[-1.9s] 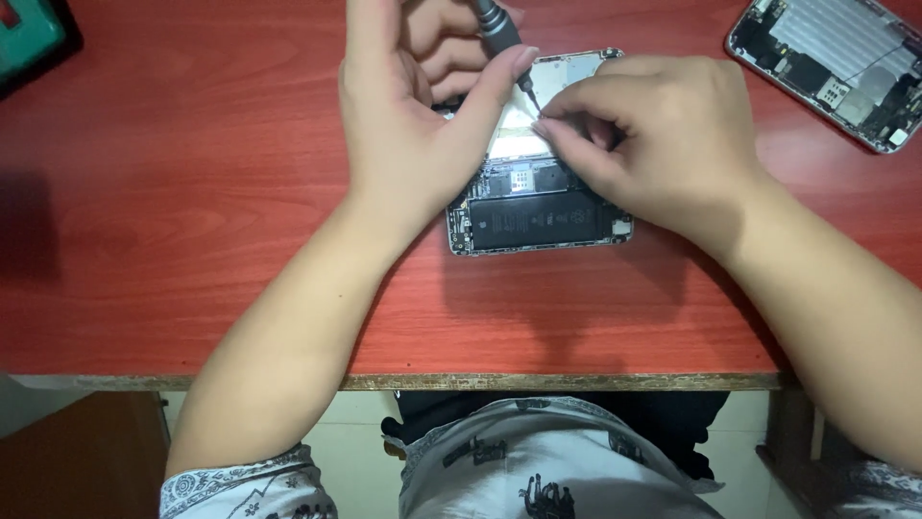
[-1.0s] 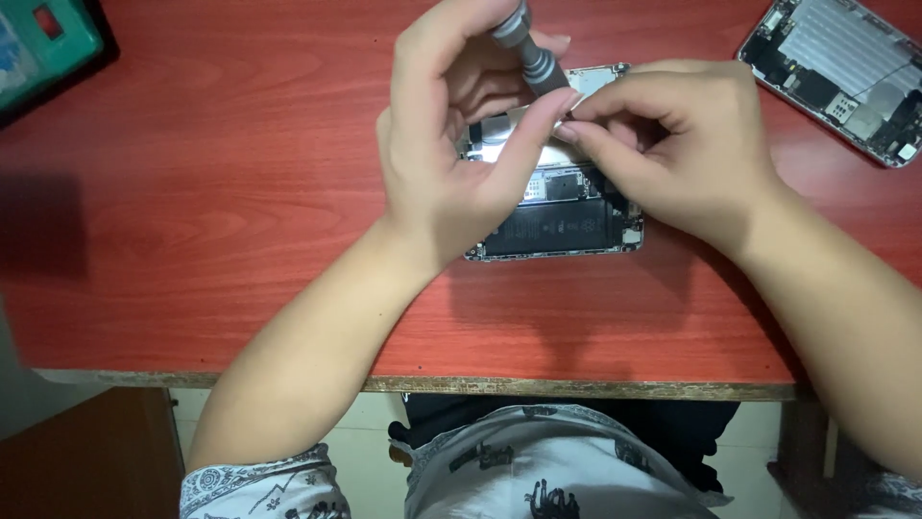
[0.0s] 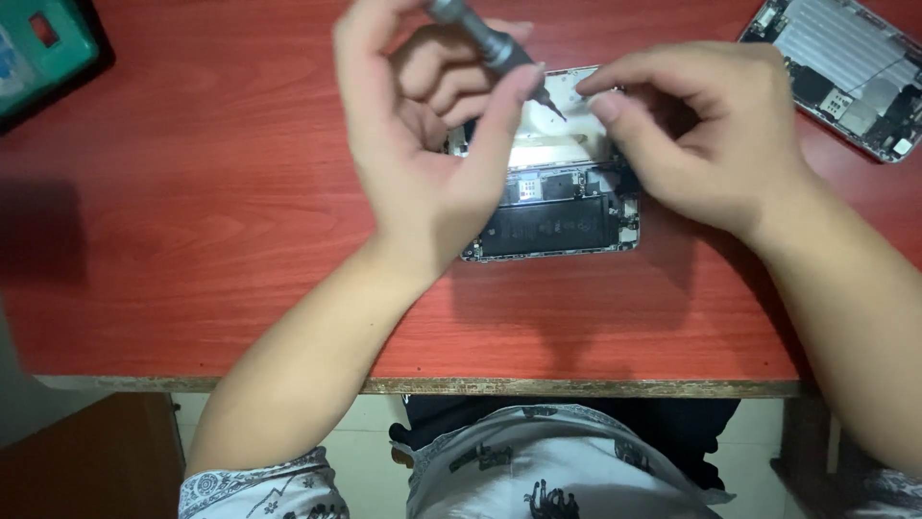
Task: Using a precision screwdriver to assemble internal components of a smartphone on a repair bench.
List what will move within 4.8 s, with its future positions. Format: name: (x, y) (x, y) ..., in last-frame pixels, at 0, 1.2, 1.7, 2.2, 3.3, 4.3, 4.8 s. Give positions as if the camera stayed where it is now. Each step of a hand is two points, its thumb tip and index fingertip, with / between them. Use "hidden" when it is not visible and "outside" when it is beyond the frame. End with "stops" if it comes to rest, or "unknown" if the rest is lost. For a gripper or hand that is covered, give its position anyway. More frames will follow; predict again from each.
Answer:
gray precision screwdriver: (497, 50) (639, 218) (642, 231) hidden (645, 240) (486, 28) (479, 26)
left hand: (534, 82)/outside (645, 244)/(658, 183) (649, 243)/(671, 214) (638, 238)/(682, 283) (661, 258)/(715, 259) (500, 53)/outside (498, 49)/outside
right hand: (596, 98)/(592, 94) (656, 168)/(680, 170) (634, 176)/(693, 171) (649, 171)/(682, 173) (626, 178)/(690, 172) (620, 181)/(692, 174) (592, 149)/(617, 131)

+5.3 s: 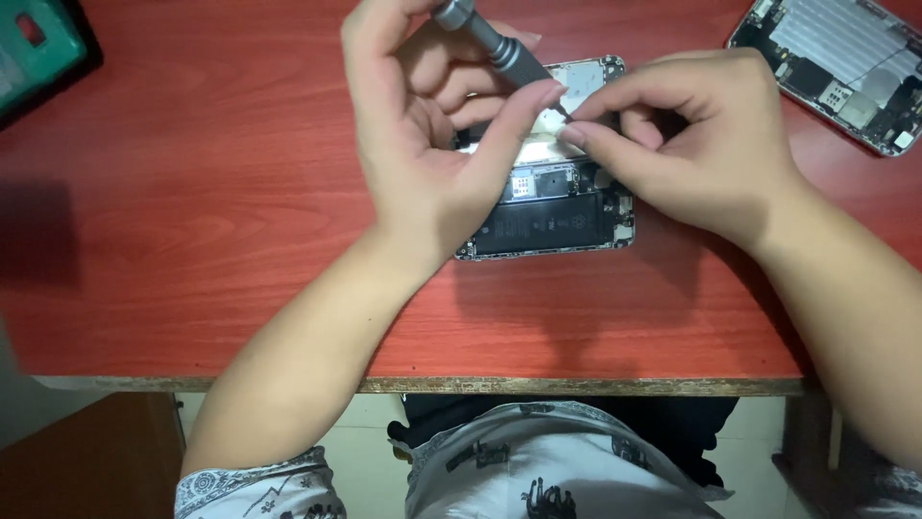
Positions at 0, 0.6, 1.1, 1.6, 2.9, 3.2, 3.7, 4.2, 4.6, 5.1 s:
gray precision screwdriver: (509, 56) (533, 72) (533, 79) (560, 106) (563, 108) (563, 109) (560, 108) (568, 117) hidden hidden
left hand: (557, 97)/outside (569, 116)/(501, 10) (573, 122)/(496, 15) (589, 147)/(564, 43) (594, 149)/(549, 43) (593, 148)/(547, 45) (586, 144)/(565, 45) (587, 151)/(582, 56) (613, 155)/(615, 166) (586, 147)/(613, 172)
right hand: (561, 125)/(580, 125) (561, 137)/(575, 137) (635, 81)/(658, 110) (618, 170)/(692, 164) (587, 170)/(609, 176) (590, 170)/(595, 155) (634, 163)/(690, 170) stops

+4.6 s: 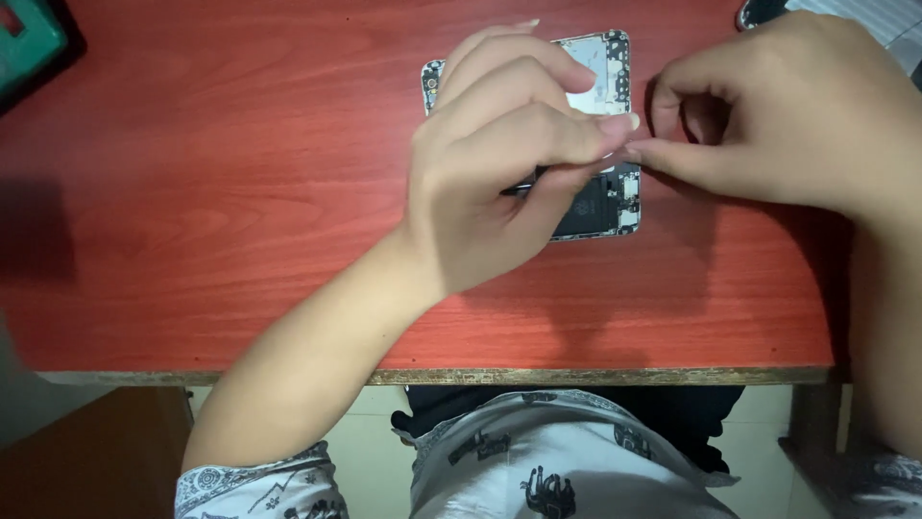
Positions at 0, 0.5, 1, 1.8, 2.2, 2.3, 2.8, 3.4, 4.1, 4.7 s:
gray precision screwdriver: hidden hidden hidden (583, 102) (481, 10) (506, 28) (518, 26) (547, 66) stops
left hand: (611, 140)/(613, 152) (582, 132)/(610, 158) (590, 143)/(584, 163) (575, 118)/(613, 33) (504, 38)/outside (531, 60)/outside (545, 62)/outside (575, 99)/(520, 0) (573, 99)/outside (578, 109)/(499, 0)
right hand: (637, 144)/(697, 153) (633, 148)/(695, 156) (635, 148)/(695, 154) (638, 148)/(695, 156) (627, 144)/(678, 142) (622, 139)/(666, 136) (582, 116)/(589, 98) (568, 122)/(582, 122) (568, 123)/(589, 125) (616, 121)/(641, 124)

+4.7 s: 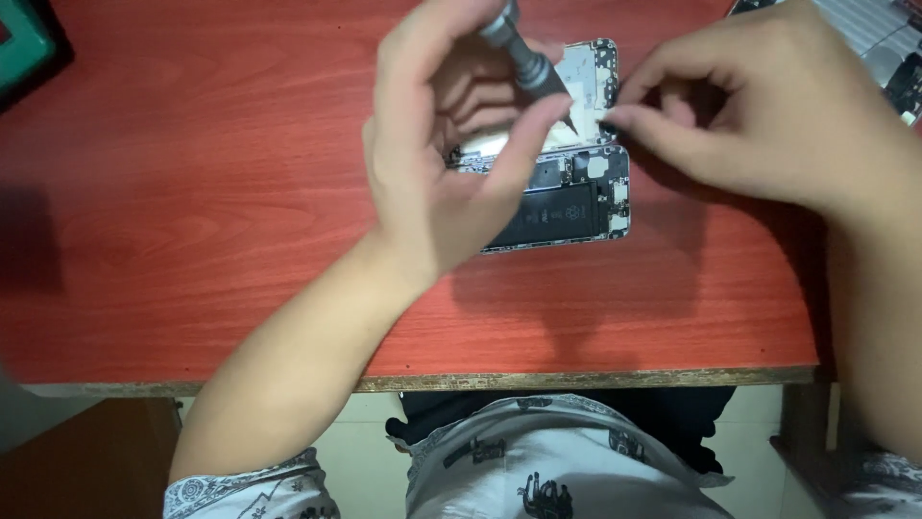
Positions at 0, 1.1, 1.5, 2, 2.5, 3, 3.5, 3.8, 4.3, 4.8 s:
gray precision screwdriver: (533, 71) (623, 149) (625, 154) hidden hidden hidden (475, 30) (486, 34) (523, 48) (535, 50)
left hand: (569, 114)/(491, 7) (637, 182)/(637, 99) (637, 187)/(648, 108) (675, 212)/(700, 245) (634, 222)/(693, 238) (634, 175)/(717, 154) (495, 51)/outside (505, 57)/(464, 6) (550, 74)/(496, 2) (563, 79)/outside
right hand: (607, 125)/(631, 128) (652, 151)/(687, 157) (652, 151)/(687, 150) (659, 151)/(684, 153) (651, 154)/(678, 151) (661, 158)/(683, 150) (603, 138)/(648, 143) (586, 140)/(599, 131) (562, 135)/(571, 126) (568, 126)/(582, 136)

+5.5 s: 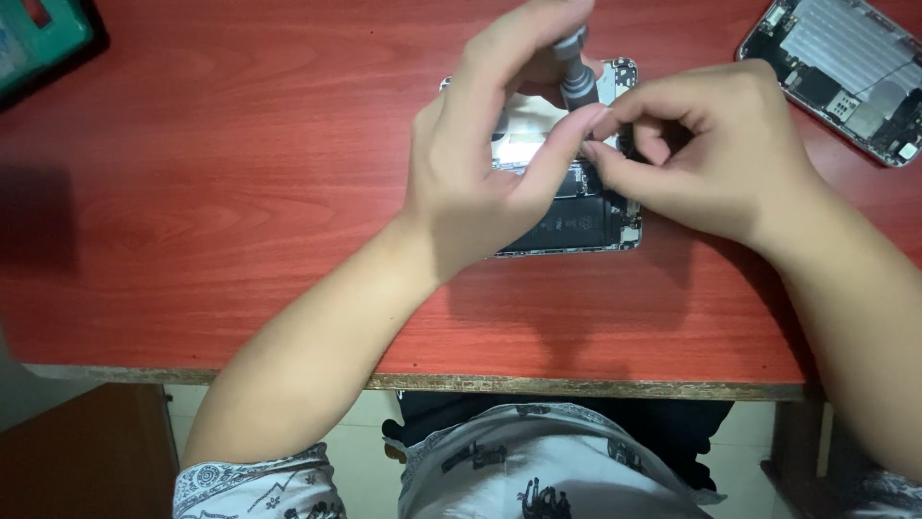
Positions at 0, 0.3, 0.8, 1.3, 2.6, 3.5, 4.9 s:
gray precision screwdriver: (578, 82) (581, 90) (587, 96) (543, 64) (545, 107) (548, 91) (546, 118)
left hand: (592, 113)/(570, 12) (595, 115)/(582, 24) (601, 115)/(593, 37) (568, 95)/outside (555, 134)/(562, 38) (573, 120)/(526, 23) (562, 138)/(567, 61)
right hand: (595, 139)/(610, 148) (595, 143)/(617, 154) (593, 145)/(615, 153) (625, 109)/(627, 111) (619, 187)/(704, 186) (574, 176)/(590, 163) (631, 178)/(682, 176)

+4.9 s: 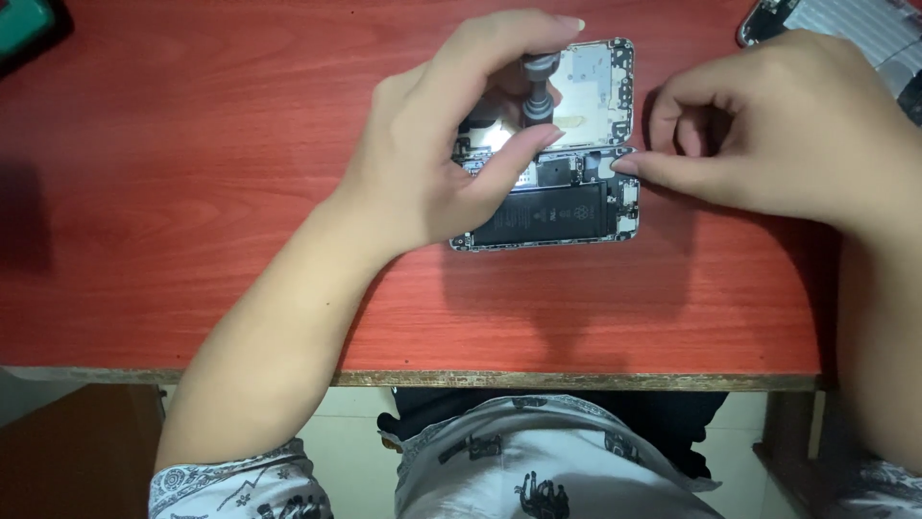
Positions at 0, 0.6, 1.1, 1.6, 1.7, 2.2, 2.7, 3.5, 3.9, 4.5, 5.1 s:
gray precision screwdriver: (537, 105) (546, 117) (541, 147) (562, 117) (561, 105) (542, 91) (534, 70) (546, 83) stops
left hand: (555, 127)/(559, 43) (561, 132)/(571, 65) (567, 157)/(560, 128) (563, 156)/(600, 60) (550, 143)/(605, 42) (551, 129)/(561, 18) (566, 119)/outside (574, 130)/(525, 1) (575, 130)/(524, 1) (577, 130)/(515, 0) (575, 127)/(513, 2)
right hand: (627, 167)/(679, 165) (628, 166)/(680, 165) (626, 166)/(679, 164) (622, 167)/(680, 165) (620, 173)/(678, 164) (618, 178)/(672, 160) (575, 172)/(580, 149) (576, 163)/(584, 157) (574, 170)/(591, 170) (575, 179)/(582, 162) (579, 164)/(584, 158)

